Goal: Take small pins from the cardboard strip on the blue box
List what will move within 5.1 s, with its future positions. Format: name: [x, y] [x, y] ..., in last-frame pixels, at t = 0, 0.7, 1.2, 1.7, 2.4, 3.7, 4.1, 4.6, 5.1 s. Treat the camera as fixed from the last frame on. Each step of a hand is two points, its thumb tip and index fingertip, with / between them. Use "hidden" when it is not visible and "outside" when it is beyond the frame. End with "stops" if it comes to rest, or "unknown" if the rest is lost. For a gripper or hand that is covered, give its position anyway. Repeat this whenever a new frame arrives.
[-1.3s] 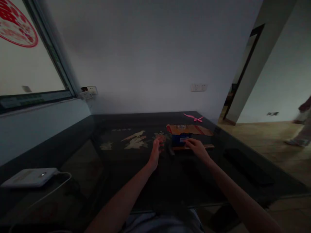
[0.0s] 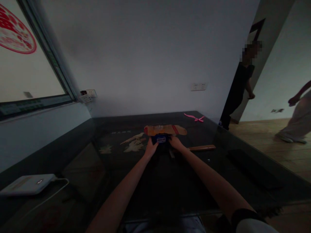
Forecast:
blue box with white label: [161, 140] [157, 153] stops
brown cardboard strip with red print: [165, 130] [161, 141] stops
small metal pins: [158, 127] [154, 137] stops
left hand: [158, 142]/[155, 135] [148, 165]/[149, 162] [150, 139]/[150, 138] [147, 136]/[148, 137] [149, 137]/[149, 136] [128, 143]/[128, 144] [120, 163]/[120, 163] [117, 162]/[119, 162] [110, 161]/[116, 160]
right hand: [167, 139]/[167, 137] [173, 162]/[169, 156] [161, 136]/[160, 136] [163, 133]/[161, 134] [160, 134]/[158, 134] [161, 132]/[160, 133] [156, 133]/[155, 134] [128, 159]/[127, 159] [117, 159]/[118, 159]

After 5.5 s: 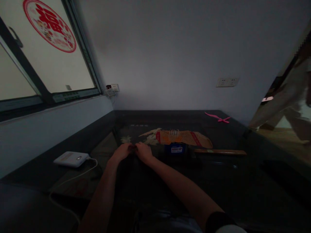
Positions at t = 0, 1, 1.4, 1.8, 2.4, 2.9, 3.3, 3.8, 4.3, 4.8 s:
left hand: [130, 151]/[134, 149] [155, 135]/[157, 131] [174, 134]/[173, 133] [173, 133]/[172, 133] [171, 131]/[171, 132] [169, 128]/[170, 130] [146, 135]/[147, 135] [131, 155]/[133, 156] [123, 156]/[126, 153] [129, 159]/[130, 155]
right hand: [136, 149]/[135, 148] [178, 132]/[177, 130] [175, 134]/[174, 133] [175, 132]/[174, 132] [176, 129]/[175, 130] [175, 130]/[175, 131] [175, 128]/[174, 129] [138, 148]/[136, 148] [136, 152]/[134, 152] [137, 152]/[134, 153]

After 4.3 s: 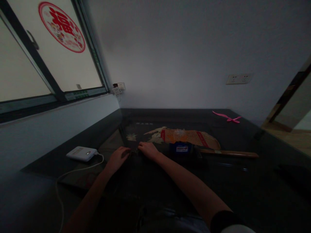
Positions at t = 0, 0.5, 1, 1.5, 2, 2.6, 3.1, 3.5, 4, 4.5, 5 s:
left hand: [129, 153]/[131, 150] [134, 156]/[136, 152] [137, 152]/[137, 151] [138, 150]/[138, 150] [137, 150]/[138, 149] [138, 154]/[138, 154] [138, 153]/[138, 153] [137, 152]/[138, 151] [136, 146]/[138, 144] [138, 146]/[139, 147] [138, 147]/[139, 147]
right hand: [141, 149]/[139, 150] [142, 149]/[139, 150] [144, 151]/[140, 152] [156, 161]/[151, 163] [197, 174]/[190, 175] stops

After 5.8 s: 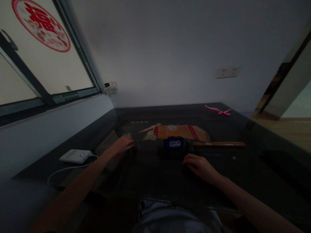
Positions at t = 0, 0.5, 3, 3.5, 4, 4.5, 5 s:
left hand: [133, 145]/[133, 145] [138, 149]/[139, 144] unknown

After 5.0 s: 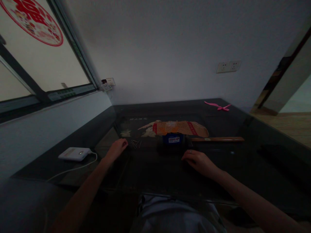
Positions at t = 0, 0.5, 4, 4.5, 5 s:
blue box with white label: [173, 139] [173, 139] hidden [128, 131] [128, 131]
brown cardboard strip with red print: [180, 128] [180, 128] hidden [127, 120] [127, 120]
hammer with wooden handle: [214, 139] [214, 139] [149, 130] stops
left hand: [127, 145]/[127, 145] [138, 136]/[138, 133] unknown
right hand: [188, 159]/[182, 162] [192, 153]/[185, 153] [155, 138]/[154, 134] [154, 138]/[153, 133] [167, 140]/[167, 137]

